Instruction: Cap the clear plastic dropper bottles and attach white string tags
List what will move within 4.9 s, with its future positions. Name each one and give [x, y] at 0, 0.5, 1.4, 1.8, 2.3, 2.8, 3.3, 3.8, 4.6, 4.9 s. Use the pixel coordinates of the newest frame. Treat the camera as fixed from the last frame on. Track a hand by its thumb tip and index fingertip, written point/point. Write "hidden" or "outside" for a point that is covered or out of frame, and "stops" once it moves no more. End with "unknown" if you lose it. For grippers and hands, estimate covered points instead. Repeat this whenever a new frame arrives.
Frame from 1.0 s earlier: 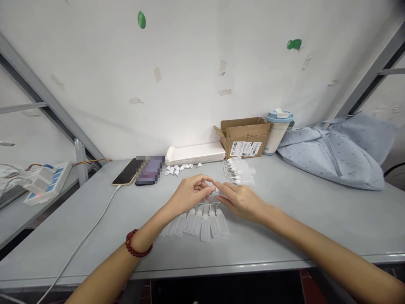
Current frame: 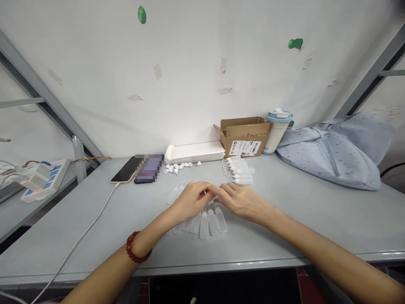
clear plastic dropper bottle: [215, 193] [217, 187] [218, 184] [219, 186] [219, 186] [218, 184] [218, 183] [218, 185] stops
left hand: [213, 191]/[216, 201] [215, 186]/[214, 193] [213, 179]/[215, 193] [214, 187]/[217, 189] [213, 182]/[211, 197] [213, 182]/[210, 194] [216, 186]/[210, 197] [214, 181]/[214, 197] [214, 190]/[213, 200] [215, 189]/[217, 195]
right hand: [217, 197]/[211, 189] [219, 192]/[219, 185] [221, 182]/[219, 185] [221, 180]/[221, 184] [221, 182]/[220, 183] [221, 185]/[217, 185] [222, 181]/[218, 185] [222, 183]/[217, 187] [221, 182]/[225, 194] [221, 179]/[231, 192]

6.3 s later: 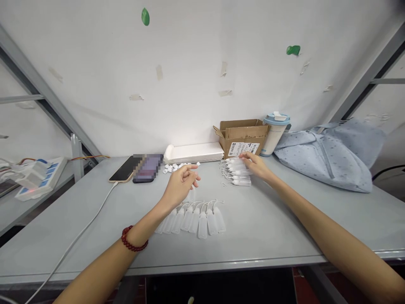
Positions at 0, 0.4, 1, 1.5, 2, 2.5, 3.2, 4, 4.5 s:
clear plastic dropper bottle: [220, 220] [220, 220] [220, 222] [224, 220] [217, 193] [211, 191] [215, 187] stops
small white bottle cap: hidden hidden hidden [176, 173] [187, 169] [207, 184] [207, 183] [209, 185] [208, 186]
left hand: [198, 172]/[199, 168] [182, 169]/[187, 167] [167, 170]/[175, 169] [172, 174]/[179, 174] [188, 172]/[188, 170] [211, 186]/[209, 187] [210, 187]/[209, 184] [211, 181]/[209, 191] [214, 188]/[212, 190]
right hand: [243, 158]/[239, 159] [234, 166]/[231, 168] [223, 222]/[219, 227] [225, 225]/[220, 230] [220, 204]/[214, 208] [221, 203]/[213, 208] [221, 186]/[223, 188] [220, 182]/[222, 186] [219, 181]/[219, 187]

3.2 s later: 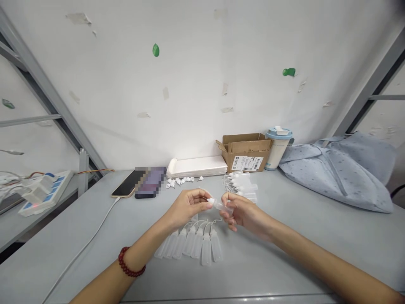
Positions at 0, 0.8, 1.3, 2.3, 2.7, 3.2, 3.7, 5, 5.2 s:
clear plastic dropper bottle: [219, 206] [220, 205] [219, 207] [221, 207] [217, 203] [219, 203] [219, 206] [221, 205] [227, 190]
small white bottle cap: [211, 201] [212, 203] [212, 205] [214, 205] [210, 202] [212, 202] [212, 205] [213, 205] [220, 190]
left hand: [214, 206]/[212, 201] [214, 198]/[213, 210] [218, 206]/[216, 208] [219, 206]/[216, 213] [214, 198]/[209, 214] [216, 202]/[216, 211] [216, 200]/[210, 219] [215, 206]/[210, 218] [203, 195]/[203, 201]
right hand: [225, 205]/[228, 206] [224, 200]/[226, 205] [223, 199]/[224, 206] [223, 199]/[223, 206] [223, 205]/[218, 201] [224, 202]/[219, 207] [223, 209]/[216, 205] [222, 201]/[217, 206] [230, 189]/[223, 190]

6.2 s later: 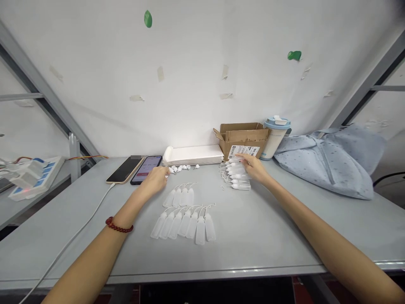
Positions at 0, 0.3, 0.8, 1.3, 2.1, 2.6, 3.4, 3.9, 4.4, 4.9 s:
clear plastic dropper bottle: [210, 228] [210, 228] [210, 228] [214, 222] [211, 195] [210, 197] [215, 192] stops
small white bottle cap: hidden [168, 176] [179, 176] [195, 182] [204, 188] [205, 191] stops
left hand: [164, 177]/[169, 175] [163, 179]/[170, 175] [178, 179]/[182, 176] [199, 187]/[197, 181] [205, 189]/[204, 185] [207, 193]/[206, 190] [211, 187]/[208, 202] [212, 194]/[212, 194] [213, 198]/[213, 196] [209, 185]/[205, 202]
right hand: [242, 160]/[234, 156] [242, 159]/[235, 157] [217, 211]/[210, 213] [215, 225]/[213, 236] [218, 207]/[212, 207] [222, 210]/[214, 210] [224, 191]/[223, 190] [222, 188]/[221, 188] [221, 186]/[221, 189] [216, 189]/[217, 186]

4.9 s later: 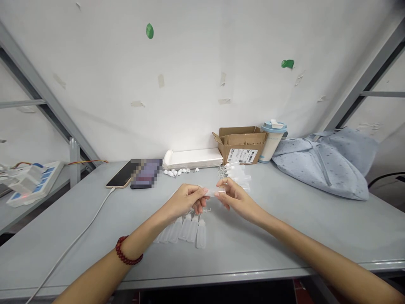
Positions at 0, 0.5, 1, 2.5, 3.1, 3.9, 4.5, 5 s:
clear plastic dropper bottle: [216, 193] [215, 195] [215, 192] [215, 196] [215, 193] [240, 171] [237, 174] [237, 175]
small white bottle cap: [208, 193] [207, 194] [207, 191] [208, 195] [208, 192] [233, 169] [230, 172] [229, 173]
left hand: [209, 188]/[205, 205] [213, 197]/[210, 200] [209, 187]/[207, 203] [209, 195]/[210, 200] [208, 190]/[203, 204] [175, 178]/[181, 178] [173, 179]/[180, 177] [178, 178]/[181, 177]
right hand: [216, 192]/[217, 189] [217, 187]/[221, 199] [217, 193]/[213, 189] [217, 189]/[225, 205] [218, 193]/[214, 190] [238, 170]/[232, 168] [235, 174]/[232, 174] [216, 203]/[210, 200]

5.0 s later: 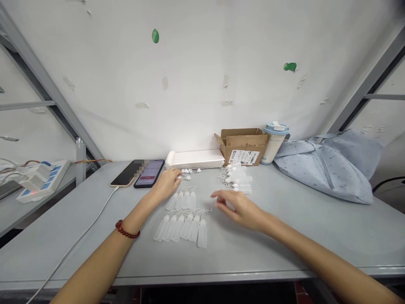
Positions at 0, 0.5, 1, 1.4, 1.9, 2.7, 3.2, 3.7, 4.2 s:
clear plastic dropper bottle: [202, 234] [203, 234] [211, 218] [212, 201] [210, 199] [214, 199] stops
small white bottle cap: [180, 176] [196, 183] [199, 187] [202, 190] [205, 192] stops
left hand: [180, 178]/[183, 177] [198, 185]/[198, 183] [203, 188]/[202, 187] [205, 189]/[203, 186] [207, 193]/[207, 189] [208, 192]/[207, 191] [207, 196]/[208, 191] [210, 189]/[208, 204] [211, 198]/[212, 197]
right hand: [218, 203]/[211, 200] [207, 249]/[198, 246] [209, 230]/[209, 234] [213, 213]/[212, 213] [214, 212]/[210, 212] [218, 205]/[214, 204] [215, 201]/[217, 202] [215, 199]/[218, 201] [216, 196]/[220, 198]

